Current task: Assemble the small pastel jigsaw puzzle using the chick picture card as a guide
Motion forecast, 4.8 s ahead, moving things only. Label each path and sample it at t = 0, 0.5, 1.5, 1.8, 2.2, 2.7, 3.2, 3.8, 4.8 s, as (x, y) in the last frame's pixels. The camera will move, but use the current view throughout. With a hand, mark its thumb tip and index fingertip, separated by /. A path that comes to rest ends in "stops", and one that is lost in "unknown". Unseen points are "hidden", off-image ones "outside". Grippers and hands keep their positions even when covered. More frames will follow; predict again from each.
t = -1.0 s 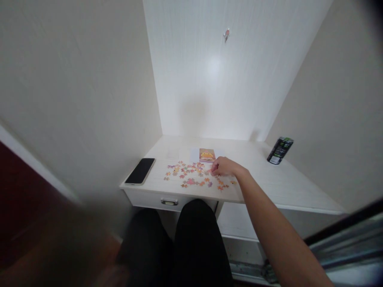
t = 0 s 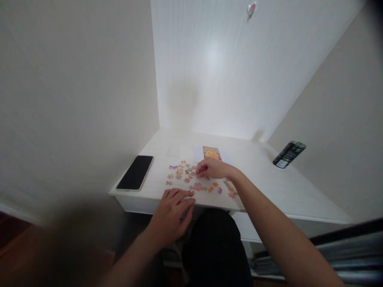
left hand: (190, 208)/(197, 203) (201, 202)/(204, 189) (201, 202)/(204, 190) (202, 202)/(204, 190) (201, 201)/(205, 189) stops
right hand: (200, 177)/(197, 176) (205, 177)/(202, 180) (205, 183)/(199, 182) (205, 184)/(200, 186) stops

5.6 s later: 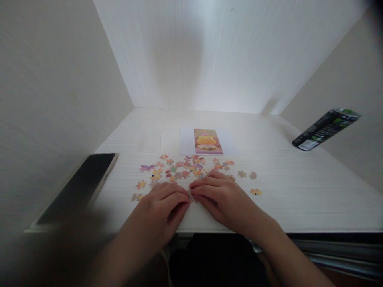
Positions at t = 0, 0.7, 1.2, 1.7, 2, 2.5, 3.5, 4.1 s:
left hand: (187, 203)/(193, 203) (187, 204)/(193, 204) (187, 204)/(193, 202) (188, 206)/(193, 204) (187, 204)/(193, 203) (187, 205)/(193, 204) (188, 209)/(196, 207) (189, 210)/(197, 206)
right hand: (198, 196)/(190, 199) (204, 203)/(190, 198) (200, 199)/(192, 198) (200, 196)/(190, 196) (200, 196)/(191, 196) (202, 203)/(191, 201) (204, 189)/(196, 186) (204, 190)/(195, 190)

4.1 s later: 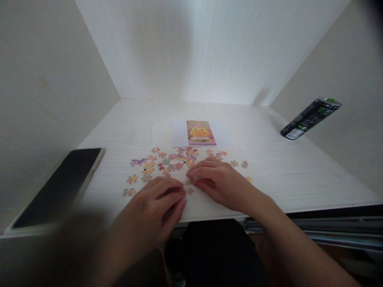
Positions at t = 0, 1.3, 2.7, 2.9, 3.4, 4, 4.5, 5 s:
pink puzzle piece: hidden hidden hidden (208, 157) (213, 156) (184, 202) (178, 203) (177, 202)
left hand: (183, 201)/(190, 197) (179, 206)/(188, 196) (174, 204)/(184, 193) (171, 204)/(179, 187) (169, 203)/(176, 184) (175, 216)/(182, 200) (168, 207)/(176, 203) (168, 205)/(176, 200)
right hand: (197, 181)/(188, 181) (204, 172)/(195, 173) (217, 163)/(209, 154) (209, 158)/(202, 155) (211, 162)/(206, 155) (186, 207)/(194, 193) (184, 206)/(188, 195) (177, 218)/(176, 203)

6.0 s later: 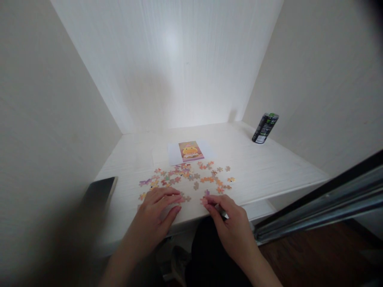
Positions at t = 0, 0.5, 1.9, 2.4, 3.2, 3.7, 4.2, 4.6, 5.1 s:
left hand: (178, 206)/(183, 200) (181, 208)/(185, 201) (180, 209)/(184, 200) (177, 205)/(178, 195) (160, 193)/(161, 191) (161, 194)/(161, 192) (163, 194)/(163, 192) stops
right hand: (209, 205)/(204, 201) (206, 206)/(203, 203) (206, 209)/(206, 203) (205, 207)/(204, 203) (204, 196)/(200, 193) (188, 176)/(186, 173) (188, 176)/(185, 172) (186, 180)/(181, 176) (184, 181)/(178, 176)

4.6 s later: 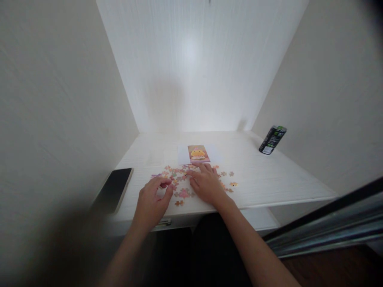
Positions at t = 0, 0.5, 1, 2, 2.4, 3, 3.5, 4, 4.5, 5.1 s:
yellow puzzle piece with black dot: hidden hidden (194, 176) hidden hidden (194, 199) (194, 200) (194, 198) (185, 199) (184, 196)
left hand: (172, 185)/(172, 184) (173, 185)/(172, 183) (173, 185)/(173, 183) (168, 184)/(170, 183) (171, 197)/(181, 193) (181, 204)/(191, 200) (182, 201)/(191, 198) (184, 201)/(188, 196) (181, 198)/(187, 195) (180, 197)/(184, 198)
right hand: (192, 178)/(188, 174) (190, 178)/(186, 174) (198, 176)/(193, 174) (200, 179)/(196, 178) (197, 184)/(195, 183) (197, 201)/(196, 197) (198, 202)/(197, 198) (197, 200)/(198, 200) (186, 199)/(185, 204) (186, 197)/(186, 199)

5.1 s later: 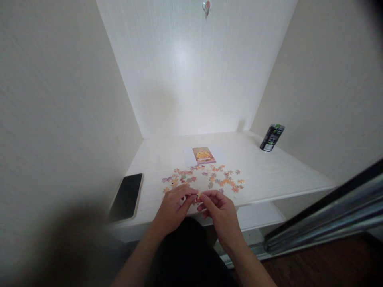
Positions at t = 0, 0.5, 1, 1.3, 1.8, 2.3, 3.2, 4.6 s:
yellow puzzle piece with black dot: (199, 195) (197, 193) (197, 191) (197, 190) (218, 180) (215, 181) (197, 199) hidden
left hand: (196, 196)/(199, 196) (196, 197)/(196, 198) (195, 195)/(197, 191) (195, 194)/(197, 191) (194, 196)/(197, 194) (187, 211)/(188, 210) (193, 204)/(196, 198) (195, 204)/(197, 202)
right hand: (202, 195)/(201, 197) (201, 193)/(201, 192) (200, 193)/(199, 190) (200, 193)/(198, 190) (220, 183)/(220, 182) (216, 182)/(215, 181) (201, 202)/(199, 202) (201, 196)/(196, 197)

